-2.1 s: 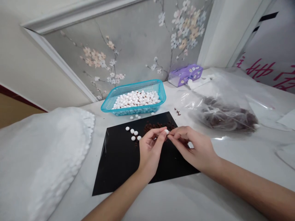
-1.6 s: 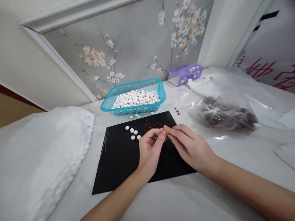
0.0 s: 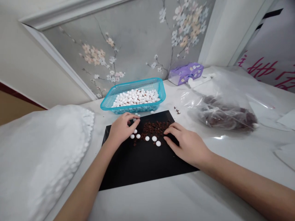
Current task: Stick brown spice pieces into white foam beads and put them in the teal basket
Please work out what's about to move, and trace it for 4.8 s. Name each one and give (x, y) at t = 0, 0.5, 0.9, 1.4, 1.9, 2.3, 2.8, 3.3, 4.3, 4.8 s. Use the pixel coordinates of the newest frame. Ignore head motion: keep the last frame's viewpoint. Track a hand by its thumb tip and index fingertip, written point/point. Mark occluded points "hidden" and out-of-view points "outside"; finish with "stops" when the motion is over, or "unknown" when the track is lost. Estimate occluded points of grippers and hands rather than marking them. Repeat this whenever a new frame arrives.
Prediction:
white foam bead: hidden hidden hidden (152, 122) (163, 130) (163, 131) (164, 131) (164, 133) (142, 123) (139, 123)
left hand: (139, 120)/(140, 120) (138, 121)/(142, 119) (139, 120)/(141, 121) (154, 125)/(152, 122) (163, 131)/(164, 128) (163, 132)/(163, 130) (163, 133)/(164, 130) (164, 134)/(164, 132) (142, 123)/(143, 123) (143, 121)/(143, 118)
right hand: (168, 136)/(165, 135) (168, 136)/(166, 138) (168, 136)/(162, 135) (168, 137)/(167, 139) (170, 136)/(167, 136) (170, 134)/(167, 136) (169, 135)/(165, 130) (171, 136)/(164, 135) (170, 131)/(171, 131) (173, 132)/(171, 129)

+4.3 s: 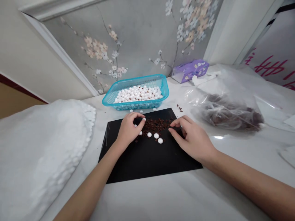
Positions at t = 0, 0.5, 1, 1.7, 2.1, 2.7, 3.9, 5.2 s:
white foam bead: hidden hidden (140, 114) (163, 126) (164, 128) (164, 129) stops
left hand: (144, 120)/(145, 119) (144, 118)/(145, 114) (143, 117)/(141, 120) (164, 130)/(163, 122) (164, 132)/(165, 128) (165, 133)/(165, 129) (169, 134)/(168, 132) (167, 134)/(166, 131)
right hand: (172, 129)/(173, 128) (175, 130)/(173, 127) (176, 129)/(173, 130) (177, 128)/(173, 122) (176, 129)/(173, 126) (174, 131)/(171, 127) (175, 132)/(172, 129) (170, 136)/(168, 129)

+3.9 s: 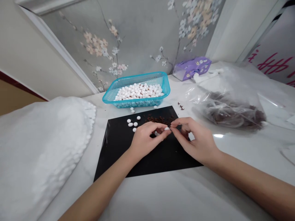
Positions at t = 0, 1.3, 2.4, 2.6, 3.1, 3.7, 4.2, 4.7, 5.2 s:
white foam bead: (167, 129) (166, 128) (161, 124) (152, 119) hidden hidden hidden hidden (143, 118)
white foam bead: (155, 107) (155, 107) (155, 107) (155, 107) (155, 107) (152, 114) (148, 121) (155, 124) (165, 134)
left hand: (170, 132)/(168, 130) (168, 132)/(166, 128) (161, 126)/(161, 124) (152, 121)/(152, 118) (153, 118)/(152, 110) (159, 110)/(160, 109) (151, 124)/(148, 118) (156, 128)/(154, 125) (165, 138)/(165, 134)
right hand: (176, 129)/(173, 127) (170, 134)/(169, 127) (171, 131)/(169, 128) (173, 129)/(171, 127) (170, 132)/(167, 128) (169, 133)/(167, 130) (175, 133)/(172, 133) (174, 130)/(172, 133) (172, 130)/(170, 131)

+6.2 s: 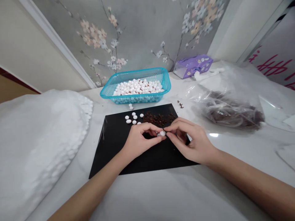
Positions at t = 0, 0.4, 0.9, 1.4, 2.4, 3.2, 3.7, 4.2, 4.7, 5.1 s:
white foam bead: (163, 133) (163, 135) (163, 133) (164, 133) (164, 133) (164, 133) (165, 133) (152, 136) stops
left hand: (164, 138)/(163, 133) (165, 139)/(164, 135) (166, 138)/(164, 134) (167, 140)/(165, 132) (165, 137)/(164, 134) (165, 137)/(164, 135) (165, 138)/(165, 134) (140, 115)/(141, 121) (140, 117)/(135, 111) (129, 104)/(128, 104)
right hand: (170, 135)/(167, 134) (171, 137)/(167, 138) (166, 137)/(166, 134) (170, 135)/(167, 134) (169, 134)/(165, 132) (170, 135)/(166, 134) (169, 135)/(168, 131) (167, 136)/(162, 130) (166, 138)/(161, 134) (166, 136)/(162, 135)

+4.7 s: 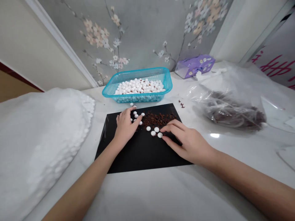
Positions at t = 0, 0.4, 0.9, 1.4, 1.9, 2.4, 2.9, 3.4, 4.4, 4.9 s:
handful of white foam beads: (136, 117) (136, 117) (135, 120) (132, 120) (129, 118) (113, 112) (110, 113) hidden hidden hidden
white foam bead: hidden hidden hidden hidden hidden hidden (134, 139) (134, 139) (134, 139) (135, 123)
left hand: (141, 116)/(137, 110) (131, 103)/(130, 103) (139, 109)/(140, 106) (143, 125)/(140, 110) (138, 118)/(133, 120) (110, 103)/(116, 106) (113, 106)/(112, 109) (119, 109)/(116, 108) (130, 115)/(128, 109) (136, 126)/(135, 125)
right hand: (167, 136)/(162, 133) (167, 135)/(163, 134) (168, 133)/(164, 134) (167, 135)/(164, 137) (166, 138)/(163, 139) stops

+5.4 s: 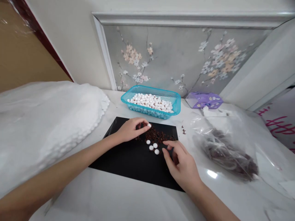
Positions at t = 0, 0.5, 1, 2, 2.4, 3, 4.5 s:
white foam bead: (155, 145) (155, 145) (155, 145) (156, 147) (160, 145) (161, 146) (165, 144)
white foam bead: (157, 152) (157, 152) (157, 152) (158, 151) (162, 151) (167, 153) (171, 148)
white foam bead: (147, 127) (148, 127) (143, 121) hidden hidden hidden hidden
white foam bead: (151, 148) (151, 148) (151, 148) (151, 148) (151, 148) (151, 144) (150, 141)
white foam bead: (149, 125) (149, 124) (144, 117) hidden hidden hidden hidden
left hand: (150, 128)/(149, 128) (149, 127)/(149, 125) (144, 117)/(145, 120) (148, 142)/(153, 140) (149, 144)/(150, 143) (150, 145)/(153, 147) (172, 138)/(157, 144)
right hand: (166, 151)/(164, 144) (167, 150)/(163, 147) (166, 150)/(163, 148) (161, 153)/(154, 143) (162, 153)/(158, 143) (165, 151)/(161, 146) (168, 148)/(166, 143)

